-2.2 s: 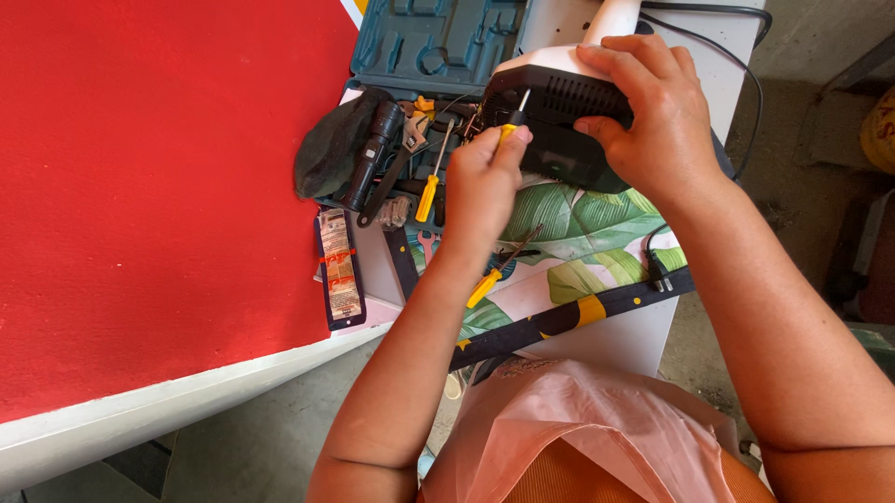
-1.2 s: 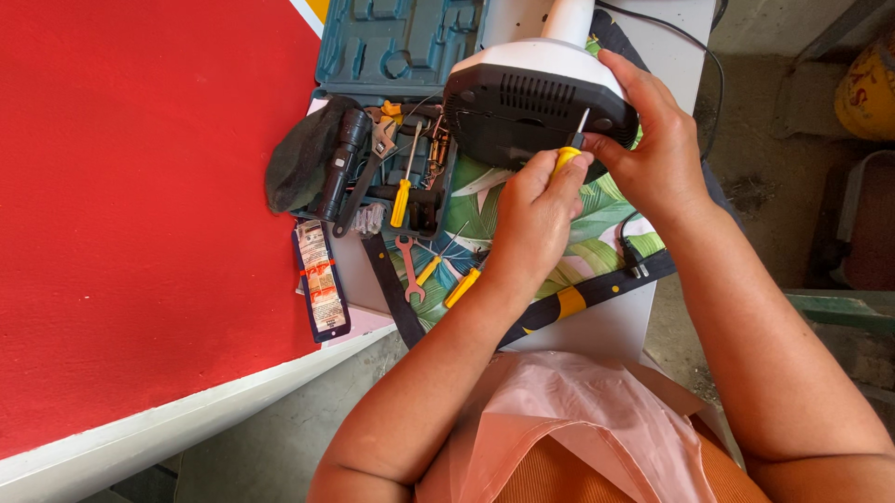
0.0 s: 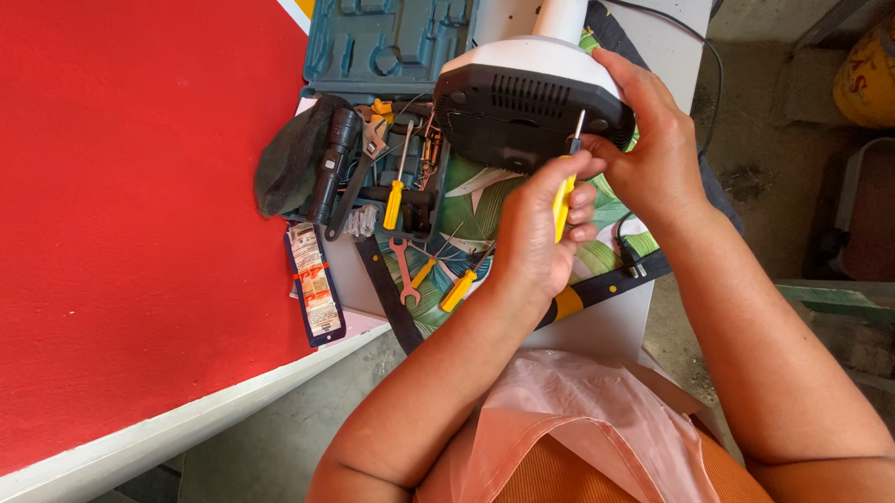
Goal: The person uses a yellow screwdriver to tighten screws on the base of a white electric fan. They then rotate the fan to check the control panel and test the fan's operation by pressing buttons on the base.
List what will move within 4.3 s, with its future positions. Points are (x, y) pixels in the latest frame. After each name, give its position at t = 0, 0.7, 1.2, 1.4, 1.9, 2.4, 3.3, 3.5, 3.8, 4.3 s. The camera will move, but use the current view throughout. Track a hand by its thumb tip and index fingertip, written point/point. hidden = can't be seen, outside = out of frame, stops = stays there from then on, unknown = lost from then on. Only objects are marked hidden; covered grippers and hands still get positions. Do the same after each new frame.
white electric fan: (537, 84) (542, 88) (542, 88) (533, 91) (537, 92) (524, 94) (493, 101) stops
yellow screwdriver with black collar: (569, 170) (574, 172) (560, 176) (558, 173) (566, 165) (464, 193) (465, 179) (468, 175) (471, 177) (470, 184)
left hand: (573, 159)/(594, 174) (555, 164)/(605, 178) (548, 163)/(586, 175) (547, 160)/(584, 176) (581, 172)/(565, 173) (469, 197)/(468, 195) (459, 181)/(487, 191) (466, 172)/(490, 183) (482, 183)/(460, 169) (471, 175)/(489, 168)
right hand: (582, 142)/(599, 57) (618, 276)/(598, 190) (609, 164)/(633, 47) (577, 149)/(600, 69) (580, 147)/(604, 68) (539, 146)/(565, 62) (505, 141)/(519, 54) (508, 138)/(518, 56) (507, 138)/(510, 51) (510, 140)/(517, 56)

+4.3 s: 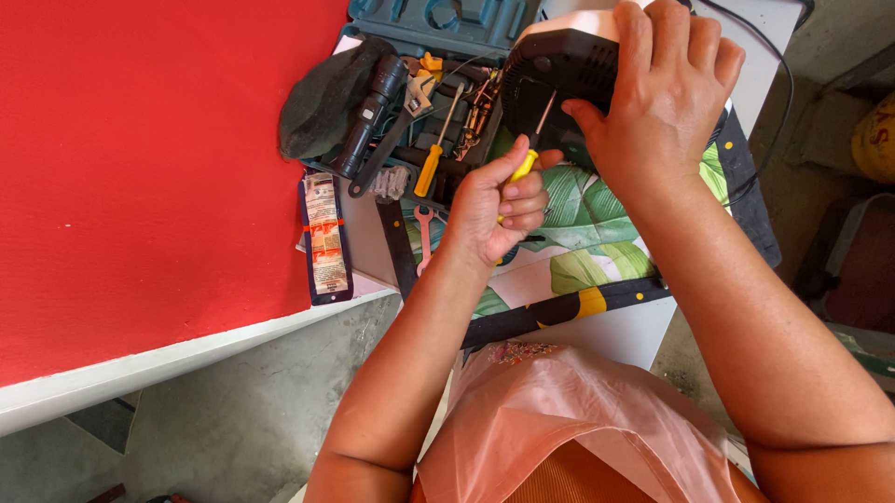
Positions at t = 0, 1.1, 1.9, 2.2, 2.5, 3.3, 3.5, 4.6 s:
white electric fan: (579, 67) (578, 66) (585, 65) (584, 71) (586, 70) (596, 58) (636, 63) (601, 68)
yellow screwdriver with black collar: (529, 154) (525, 141) (524, 147) (535, 143) (531, 157) (536, 129) (542, 133) (530, 150)
left hand: (534, 144)/(552, 140) (527, 147)/(528, 137) (521, 138)/(542, 157) (543, 153)/(519, 139) (516, 140)/(558, 136) (543, 145)/(528, 111) (540, 138)/(518, 110) (518, 145)/(547, 172)
right hand: (583, 113)/(630, 13) (581, 114)/(629, 13) (583, 108)/(633, 12) (582, 110)/(633, 14) (583, 110)/(638, 15) (579, 121)/(610, 60) (570, 133)/(554, 131) (596, 113)/(648, 20)

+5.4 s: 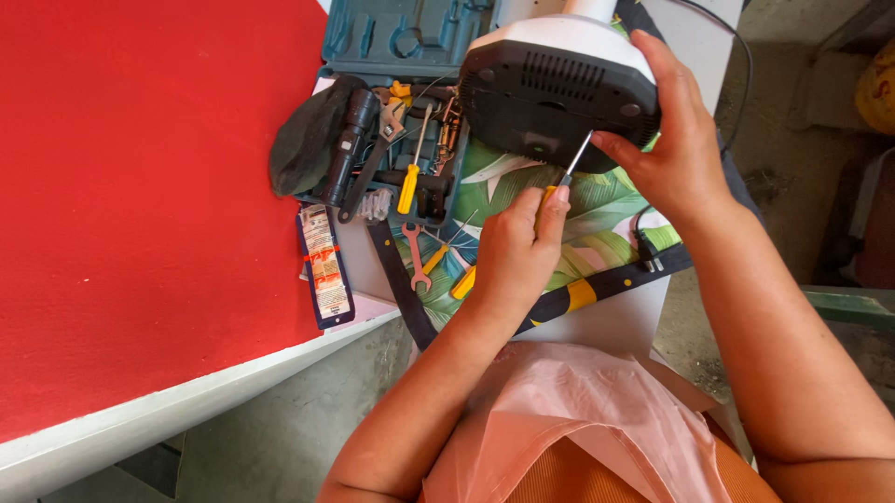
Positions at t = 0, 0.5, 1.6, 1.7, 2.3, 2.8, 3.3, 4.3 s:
yellow screwdriver with black collar: (561, 183) (578, 175) (581, 188) (581, 186) (581, 170) (589, 184) (587, 173) (579, 174)
left hand: (566, 193)/(550, 218) (576, 183)/(577, 200) (593, 196)/(581, 188) (593, 196)/(578, 185) (593, 184)/(576, 176) (577, 188)/(621, 210) (600, 189)/(600, 197) (583, 195)/(561, 174)
right hand: (593, 141)/(641, 45) (593, 144)/(642, 41) (607, 146)/(607, 158) (604, 147)/(608, 161) (594, 151)/(584, 160) (606, 150)/(593, 156) (602, 146)/(599, 155) (594, 150)/(627, 45)

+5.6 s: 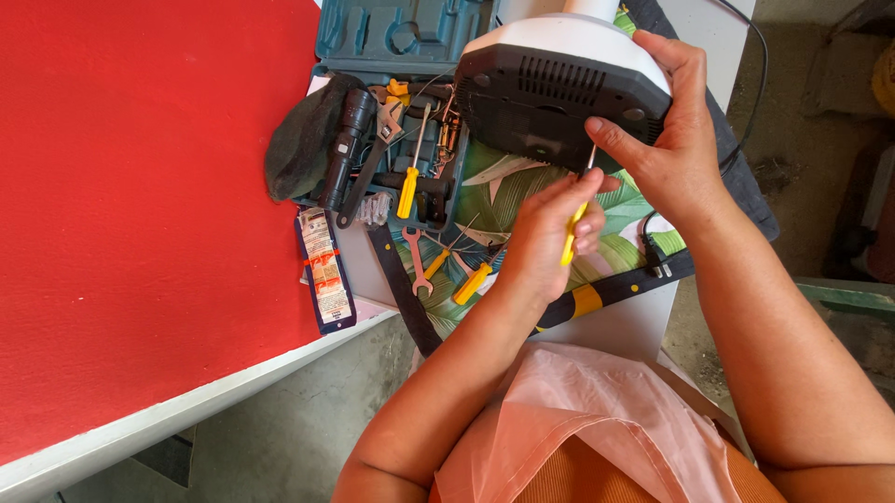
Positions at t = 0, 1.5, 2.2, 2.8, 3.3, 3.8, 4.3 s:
white electric fan: (565, 73) (570, 79) (569, 78) outside outside (558, 37) (575, 63)
yellow screwdriver with black collar: (580, 203) (481, 237) (474, 255) stops
left hand: (593, 172)/(615, 189) (471, 221)/(466, 204) (521, 136)/(465, 10) (530, 179)/(578, 85) (508, 217)/(541, 192) (538, 224)/(529, 177) (523, 163)/(496, 121)
right hand: (587, 125)/(642, 52) (656, 94)/(645, 46) (679, 78)/(647, 49) (569, 14)/(558, 26) (552, 6)/outside (554, 46)/outside (557, 69)/(552, 40)

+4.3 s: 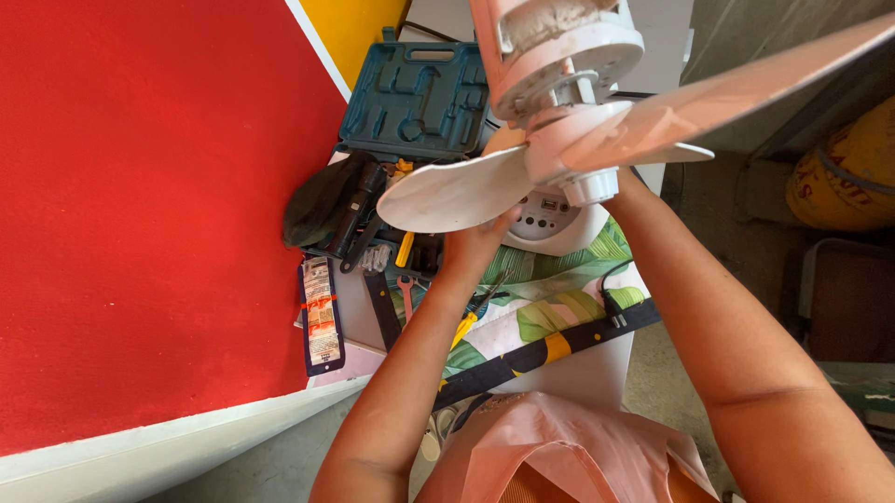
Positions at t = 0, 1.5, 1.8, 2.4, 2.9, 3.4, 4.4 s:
white electric fan: (559, 140) (515, 138) (515, 133) (504, 110) (515, 80) (529, 91) (554, 112)
left hand: (519, 209)/(500, 177) (536, 110)/(504, 99) (549, 116)/(518, 105) (589, 94)/(568, 82) (570, 99)/(570, 81) (546, 120)/(541, 95) (516, 214)/(496, 193)
right hand: (546, 144)/(543, 124) (544, 138)/(577, 102) (530, 151)/(579, 102) (539, 151)/(588, 98) (527, 143)/(580, 99) (543, 152)/(552, 127) (558, 174)/(568, 160)

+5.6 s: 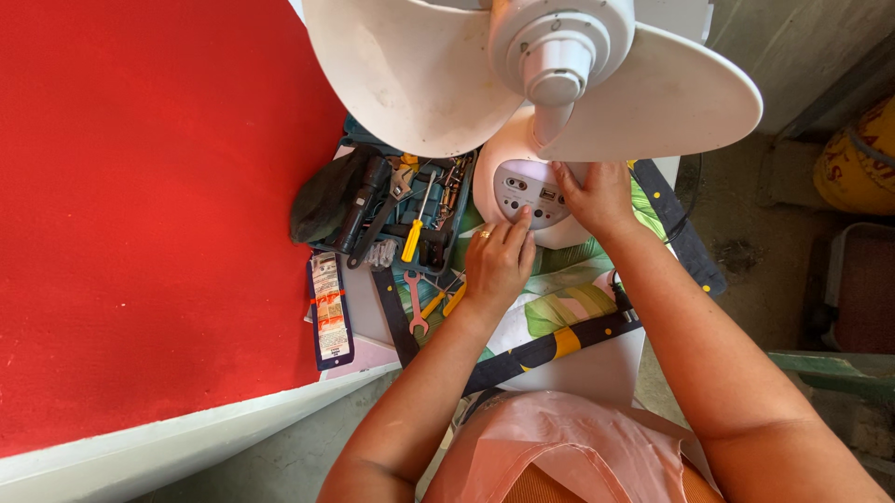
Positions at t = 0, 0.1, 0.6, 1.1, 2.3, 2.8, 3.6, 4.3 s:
left hand: (531, 234)/(529, 210) (529, 233)/(530, 210) (526, 246)/(525, 210) (533, 246)/(524, 205) (537, 251)/(535, 208) (539, 257)/(534, 208) (543, 266)/(541, 217) (530, 246)/(524, 203)
right hand: (556, 164)/(566, 147) (556, 164)/(567, 149) (553, 165)/(563, 150) (555, 163)/(564, 148) (557, 166)/(563, 150) (554, 159)/(558, 146) (573, 100)/(577, 84) (582, 99)/(581, 84)

